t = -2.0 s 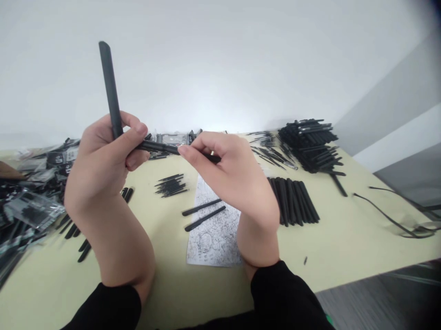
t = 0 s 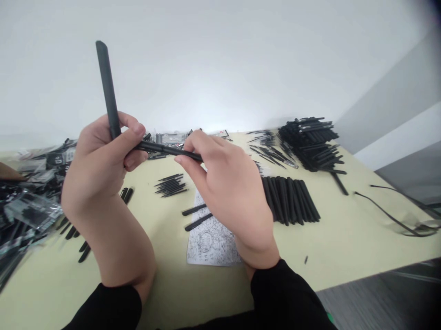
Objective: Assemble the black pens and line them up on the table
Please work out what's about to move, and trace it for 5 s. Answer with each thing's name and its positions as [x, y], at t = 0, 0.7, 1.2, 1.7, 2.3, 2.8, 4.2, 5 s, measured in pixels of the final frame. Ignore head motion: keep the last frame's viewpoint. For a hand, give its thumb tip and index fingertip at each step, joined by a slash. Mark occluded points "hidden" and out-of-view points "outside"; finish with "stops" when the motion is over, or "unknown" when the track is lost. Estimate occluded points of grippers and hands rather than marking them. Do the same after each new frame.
black pen: [108, 91] [109, 91] [111, 91] [130, 104] [131, 107] [135, 101] [146, 99] [139, 98]
black pen: [171, 150] [169, 152] [167, 151] [188, 151] [181, 153] [178, 151] [184, 154] [188, 154]
left hand: [146, 128]/[136, 134] [147, 128]/[137, 134] [145, 128]/[137, 134] [157, 127]/[152, 141] [151, 130]/[147, 157] [153, 130]/[150, 152] [163, 135]/[152, 155] [166, 132]/[160, 139]
right hand: [180, 155]/[186, 160] [180, 159]/[183, 162] [174, 155]/[187, 171] [187, 156]/[191, 156] [183, 159]/[189, 158] [184, 155]/[187, 159] [182, 156]/[186, 161] [185, 158]/[189, 157]

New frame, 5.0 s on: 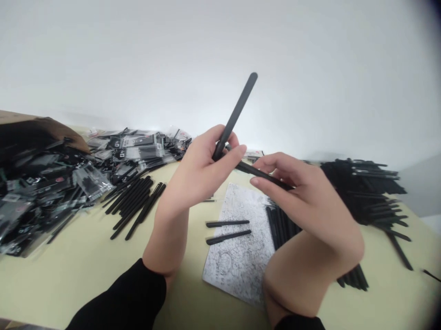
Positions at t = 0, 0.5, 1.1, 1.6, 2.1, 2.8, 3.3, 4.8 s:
black pen: [235, 115] [259, 128] [256, 156] [219, 193] [206, 195] [221, 208] [224, 213] [226, 214]
black pen: [260, 174] [266, 174] [346, 185] [357, 241] hidden hidden hidden hidden
left hand: [247, 149]/[239, 154] [266, 148]/[257, 162] [256, 171]/[246, 179] [213, 198]/[213, 195] [198, 200]/[199, 195] [209, 210]/[210, 206] [212, 212]/[211, 209] [215, 212]/[215, 210]
right hand: [255, 177]/[254, 176] [261, 176]/[256, 176] [342, 185]/[338, 180] [351, 236]/[348, 236] [337, 224]/[334, 218] [232, 215]/[232, 216] [240, 215]/[238, 221] [243, 214]/[241, 221]

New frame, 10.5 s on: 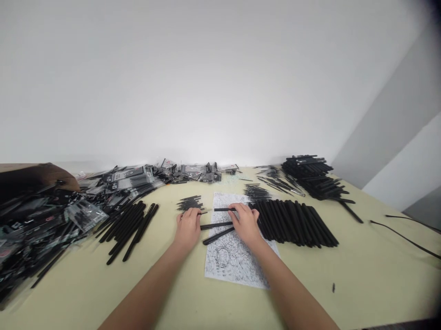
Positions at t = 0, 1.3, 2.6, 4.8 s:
black pen: [225, 209] [218, 220] [220, 220] [224, 219]
thin pen refill: [205, 212] [209, 214] [222, 205] hidden
left hand: [197, 216]/[202, 215] [206, 216]/[202, 224] [209, 219]/[208, 215] [205, 219]/[204, 211]
right hand: [232, 211]/[228, 210] [218, 222]/[210, 212] [220, 220]/[212, 208] [255, 195]/[274, 188]

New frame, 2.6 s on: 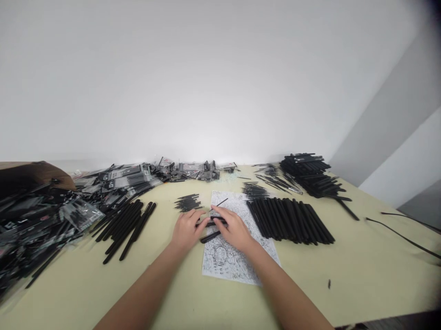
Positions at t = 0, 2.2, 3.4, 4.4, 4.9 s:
left hand: [207, 218]/[206, 214] [203, 217]/[202, 209] [203, 217]/[202, 209] [189, 216]/[191, 212] [190, 216]/[195, 215]
right hand: [217, 219]/[210, 206] [253, 194]/[272, 187] [253, 195]/[269, 190] [230, 219]/[226, 219] [231, 221]/[224, 219]

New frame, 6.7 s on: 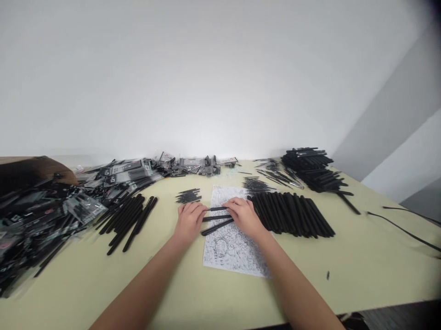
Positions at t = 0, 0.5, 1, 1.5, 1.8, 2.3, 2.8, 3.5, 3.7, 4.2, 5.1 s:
left hand: [203, 211]/[207, 211] [196, 211]/[196, 196] [200, 210]/[201, 203] [206, 212]/[206, 212] [206, 212]/[206, 212] [206, 213]/[207, 213] [202, 210]/[205, 213] [200, 212]/[206, 205] stops

